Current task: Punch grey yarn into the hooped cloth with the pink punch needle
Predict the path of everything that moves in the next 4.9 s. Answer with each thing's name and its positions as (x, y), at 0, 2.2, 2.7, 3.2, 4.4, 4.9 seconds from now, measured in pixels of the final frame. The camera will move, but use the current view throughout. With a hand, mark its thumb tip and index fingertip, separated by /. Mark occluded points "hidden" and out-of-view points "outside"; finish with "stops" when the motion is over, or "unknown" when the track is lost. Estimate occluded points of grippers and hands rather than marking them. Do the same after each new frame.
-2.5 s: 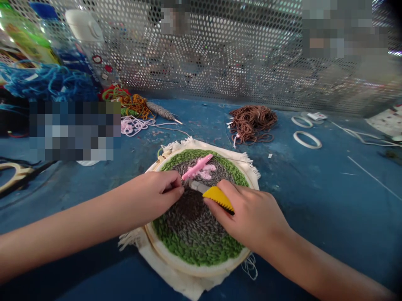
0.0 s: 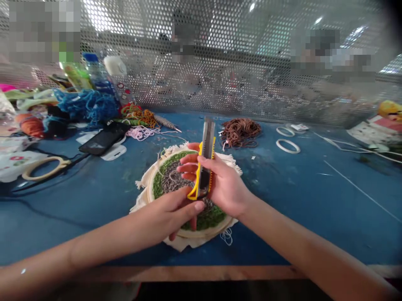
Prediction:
pink punch needle: hidden (188, 162) (195, 159) (178, 158) (216, 160) (214, 166)
right hand: (198, 157)/(191, 143) (204, 157)/(198, 158) (205, 155)/(204, 158) (272, 123)/(269, 128) (201, 162)/(200, 165) (197, 168)/(197, 172)

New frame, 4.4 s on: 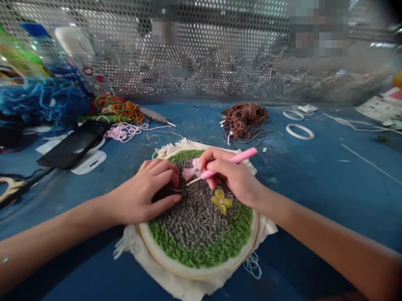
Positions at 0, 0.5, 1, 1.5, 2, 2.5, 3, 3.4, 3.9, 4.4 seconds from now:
pink punch needle: (227, 164) (227, 174) (228, 179) (233, 197) (252, 201) (247, 208) (237, 194) (244, 192) (230, 196) (242, 194)
grey yarn tail: (178, 190) (178, 195) (171, 192) (164, 227) stops
left hand: (176, 197)/(175, 194) (164, 203)/(165, 212) (155, 193)/(148, 201) (165, 176)/(151, 187) (168, 183)/(166, 176) (160, 187)/(162, 173) (163, 181)/(165, 175) stops
right hand: (206, 168)/(205, 172) (201, 176)/(202, 183) (203, 180)/(207, 185) (209, 192)/(205, 193) (231, 193)/(224, 202) (222, 200)/(214, 208) (212, 188)/(208, 201) (225, 185)/(218, 196) (207, 190)/(202, 201) (224, 188)/(219, 199)

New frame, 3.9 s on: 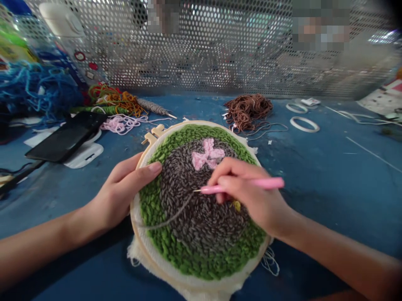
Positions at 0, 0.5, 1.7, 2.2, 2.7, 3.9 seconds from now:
pink punch needle: (241, 186) (256, 184) (259, 177) (248, 198) (267, 176) (259, 179)
left hand: (168, 167)/(171, 164) (167, 169)/(171, 165) (168, 171)/(174, 165) (165, 173)/(171, 168) (166, 172)/(171, 170) (158, 176)/(169, 168)
right hand: (216, 181)/(210, 193) (234, 179)/(230, 190) (237, 169)/(231, 182) (219, 188)/(213, 201) (247, 168)/(241, 179) (238, 172)/(233, 186)

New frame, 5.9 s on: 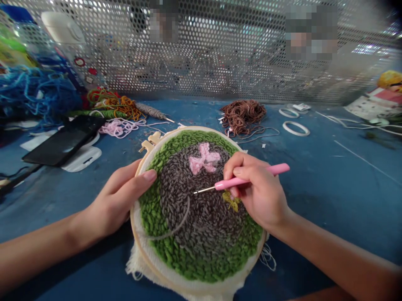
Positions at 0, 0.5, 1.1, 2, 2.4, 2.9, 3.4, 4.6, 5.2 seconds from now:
pink punch needle: (248, 178) (244, 175) (235, 185) (222, 212) (250, 182) (247, 184) (240, 187) (234, 185) (238, 185)
right hand: (233, 171)/(230, 183) (228, 169)/(227, 181) (215, 180)/(212, 193) (199, 202)/(198, 210) (234, 173)/(232, 185) (230, 177)/(227, 187) (222, 181)/(220, 194) (215, 178)/(213, 193) (222, 179)/(221, 192)

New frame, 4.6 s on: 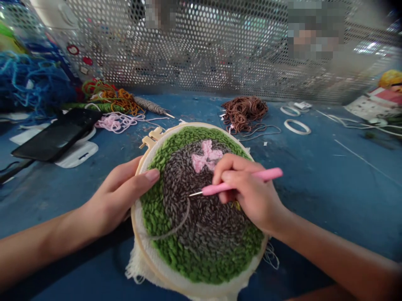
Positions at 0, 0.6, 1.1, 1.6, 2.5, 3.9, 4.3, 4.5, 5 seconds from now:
pink punch needle: (239, 183) (243, 184) (244, 180) (249, 188) (227, 187) (257, 188) (257, 193) (258, 195) (258, 190)
right hand: (218, 176)/(216, 191) (224, 177)/(224, 191) (223, 173)/(223, 187) (229, 181)/(228, 193) (206, 186)/(206, 197) (237, 180)/(235, 193) (231, 186)/(230, 200) (233, 186)/(232, 199) (236, 181)/(234, 193)

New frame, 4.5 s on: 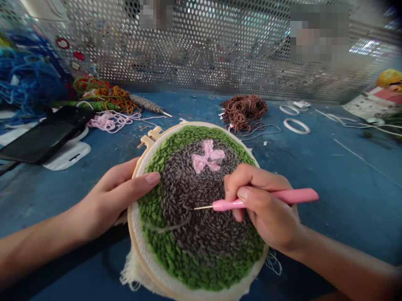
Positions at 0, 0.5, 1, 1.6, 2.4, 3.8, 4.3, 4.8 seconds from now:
embroidery hoop with stitched cloth: (199, 208) (198, 209) (200, 207) (206, 208) stops
pink punch needle: (261, 201) (261, 195) (241, 213) (253, 185) (257, 188) (247, 219) (257, 187) (249, 192)
left hand: (162, 181)/(168, 177) (163, 179)/(168, 176) (164, 184)/(170, 175) (166, 187)/(174, 182) (172, 187)/(177, 186) (171, 191)/(170, 196) (167, 189)/(167, 197) (169, 185)/(166, 191)
right hand: (234, 190)/(233, 205) (237, 185)/(235, 199) (212, 202)/(209, 216) (235, 178)/(235, 192) (239, 180)/(235, 194) (215, 209)/(211, 224) (238, 178)/(237, 193) (228, 184)/(228, 200)

